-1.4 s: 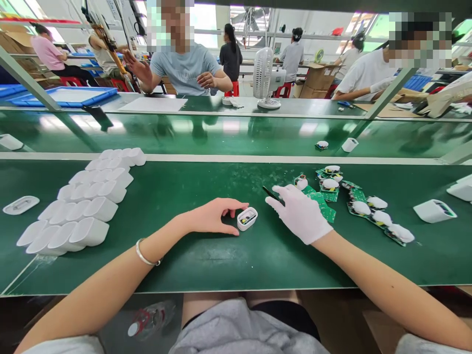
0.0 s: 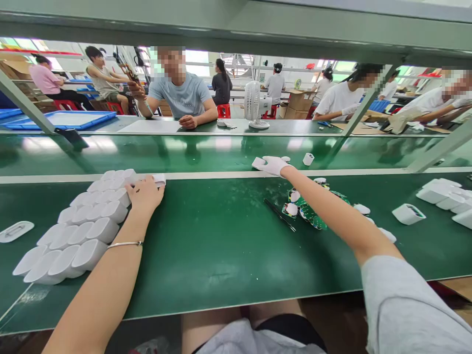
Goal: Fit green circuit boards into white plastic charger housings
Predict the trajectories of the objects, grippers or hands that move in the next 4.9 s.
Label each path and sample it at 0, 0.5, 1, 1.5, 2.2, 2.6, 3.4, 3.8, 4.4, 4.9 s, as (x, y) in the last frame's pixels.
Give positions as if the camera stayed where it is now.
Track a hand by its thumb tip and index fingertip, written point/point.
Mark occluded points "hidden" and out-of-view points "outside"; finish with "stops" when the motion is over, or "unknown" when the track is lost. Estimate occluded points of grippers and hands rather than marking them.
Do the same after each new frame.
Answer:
white charger housing with circuit board: (260, 163) (216, 165) stops
white charger housing: (159, 180) (166, 183) (213, 198) (211, 195) (223, 203) (229, 206) (241, 205) (242, 207) (245, 208) (250, 208)
green circuit board with white pad: (285, 159) (285, 159) (285, 159) (235, 160) (237, 221) (243, 230) (248, 211) (245, 213) (248, 213) (246, 217)
green circuit board with white pad: (294, 196) (290, 188) (286, 185) stops
left hand: (163, 184)/(153, 180) (171, 185)/(166, 179) (218, 201)/(218, 189) (223, 207)/(218, 191) (228, 214)/(222, 190) (229, 218)/(230, 198) (236, 220)/(241, 193) (234, 220)/(244, 198) (238, 221)/(246, 202) (245, 229)/(244, 206)
right hand: (257, 169)/(262, 166) (281, 185)/(283, 192) (280, 170)/(279, 167) (242, 165)/(248, 162) (240, 236)/(231, 209) (249, 240)/(240, 227) (249, 221)/(251, 210) (248, 223)/(240, 212) (248, 220)/(241, 203) (252, 223)/(241, 197)

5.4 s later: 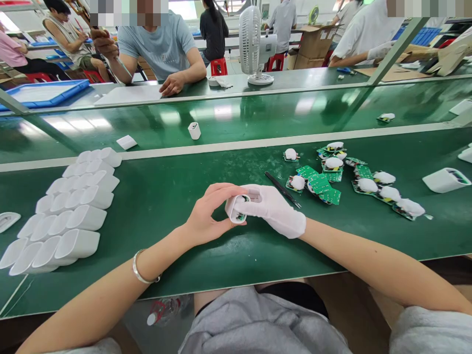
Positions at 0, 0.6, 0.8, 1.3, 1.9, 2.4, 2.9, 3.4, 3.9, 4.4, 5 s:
black tweezers: (282, 191) (277, 182) (273, 186) (260, 181) (260, 180) (257, 181) (272, 168) (266, 180) (267, 185) (267, 182) (260, 183)
left hand: (246, 220)/(246, 195) (238, 218)/(246, 194) (237, 218)/(244, 199) (240, 220)/(246, 205) (240, 219)/(246, 208) (241, 219)/(245, 210) (242, 221)/(247, 205) (241, 221)/(247, 204) (244, 226)/(247, 191) (244, 223)/(249, 203) (245, 223)/(248, 205)
right hand: (231, 206)/(235, 212) (284, 191)/(289, 195) (275, 194)/(280, 197) (248, 181)/(254, 180) (248, 179)/(253, 179) (245, 181)/(251, 180) (259, 170)/(261, 172) (238, 212)/(232, 187) (259, 178)/(266, 184) (260, 175)/(264, 179) (250, 177)/(254, 183)

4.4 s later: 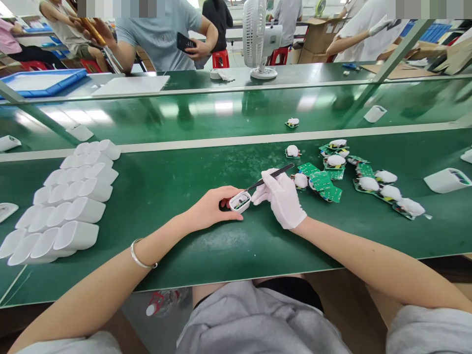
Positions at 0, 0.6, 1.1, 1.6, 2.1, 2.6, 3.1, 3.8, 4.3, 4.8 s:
white charger housing: (240, 202) (241, 202) (240, 202) (240, 203) (240, 203) (241, 203) (240, 204) (249, 194) (260, 176) (248, 191)
green circuit board with white pad: (292, 123) (292, 123) (292, 123) (292, 123) (292, 123) (292, 123) (292, 123) (292, 123) (189, 126) (188, 141)
left hand: (244, 219)/(249, 199) (245, 218)/(249, 201) (245, 219)/(247, 203) (245, 219)/(246, 206) (244, 219)/(246, 205) (245, 220)/(247, 205) (243, 221)/(247, 202) (216, 182)/(222, 171) (193, 132)/(180, 120) (194, 146)/(188, 142)
right hand: (261, 171)/(265, 175) (251, 173)/(255, 179) (250, 177)/(253, 178) (254, 177)/(255, 177) (252, 173)/(256, 176) (252, 173)/(256, 176) (262, 172)/(263, 169) (249, 178)/(242, 183) (258, 166)/(250, 167) (252, 195)/(237, 199)

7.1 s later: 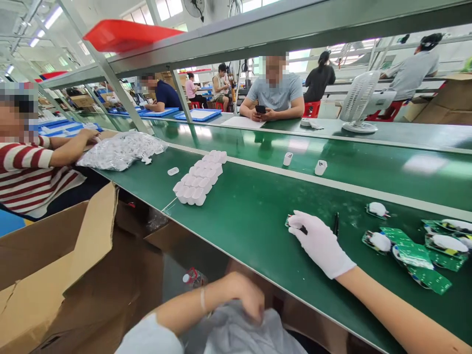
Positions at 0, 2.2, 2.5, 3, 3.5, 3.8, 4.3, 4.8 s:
black tweezers: (336, 225) hidden hidden hidden hidden hidden (362, 229) (356, 226)
white charger housing: hidden (301, 211) (306, 218) (306, 219) (307, 221) (312, 230) (309, 230) (310, 233)
green circuit board with white pad: (293, 222) (364, 223) (333, 217) (328, 216) (326, 216) (321, 223) (317, 223) (320, 226)
left hand: (267, 329)/(269, 324) (317, 224)/(317, 207) (311, 230)/(321, 210) (305, 223)/(323, 211) (305, 224)/(320, 213) (315, 246)/(320, 224) (306, 238)/(323, 227) (301, 239)/(325, 232)
right hand: (292, 230)/(286, 228) (329, 223)/(336, 210) (330, 231)/(331, 217) (333, 229)/(322, 224) (329, 230)/(312, 224) (324, 232)/(316, 215) (351, 223)/(355, 231) (357, 214)/(354, 220)

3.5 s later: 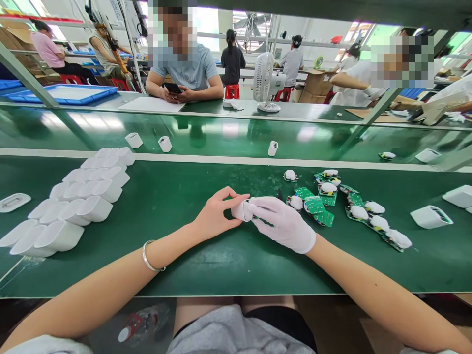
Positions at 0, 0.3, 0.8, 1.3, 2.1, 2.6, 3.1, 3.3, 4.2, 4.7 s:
black tweezers: hidden hidden (283, 197) (279, 199) (266, 198) (275, 211) stops
white charger housing: (241, 209) (241, 219) (242, 218) (247, 221) (247, 217) (229, 229) (264, 188) (256, 147) (258, 134) (232, 140)
white charger housing: hidden hidden hidden hidden hidden hidden (208, 184) (219, 195) (221, 189) (222, 191)
green circuit board with white pad: (249, 209) (249, 217) (246, 217) (247, 220) (247, 217) hidden hidden hidden hidden hidden
left hand: (239, 215)/(249, 198) (251, 235)/(252, 209) (243, 229)/(254, 212) (238, 232)/(257, 216) (234, 230)/(254, 218) (137, 179)/(121, 168) (204, 187)/(214, 178) (224, 198)/(229, 196) (228, 200)/(228, 185) (228, 201)/(229, 185)
right hand: (258, 214)/(243, 215) (255, 219)/(244, 205) (275, 197)/(279, 203) (276, 192)/(275, 197) (266, 201)/(276, 203) (245, 216)/(239, 218) (268, 175)/(269, 182) (268, 159)/(262, 160) (258, 146)/(263, 143) (281, 148)/(287, 146)

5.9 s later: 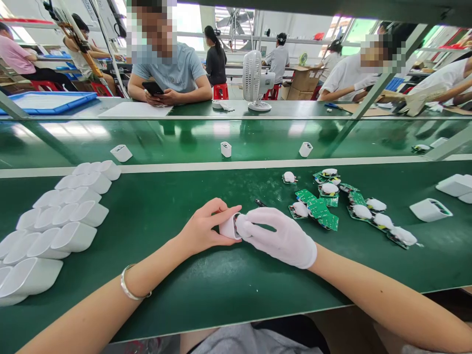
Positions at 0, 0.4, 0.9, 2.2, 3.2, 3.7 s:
white charger housing: (230, 226) (232, 226) (239, 231) stops
left hand: (239, 235)/(245, 209) (240, 234)/(242, 212) (244, 241)/(249, 219) (241, 245)/(249, 220) stops
right hand: (250, 231)/(242, 231) (249, 241)/(240, 214) (244, 225)/(242, 215) (250, 201)/(256, 212) (250, 201)/(253, 207) (255, 198)/(261, 202)

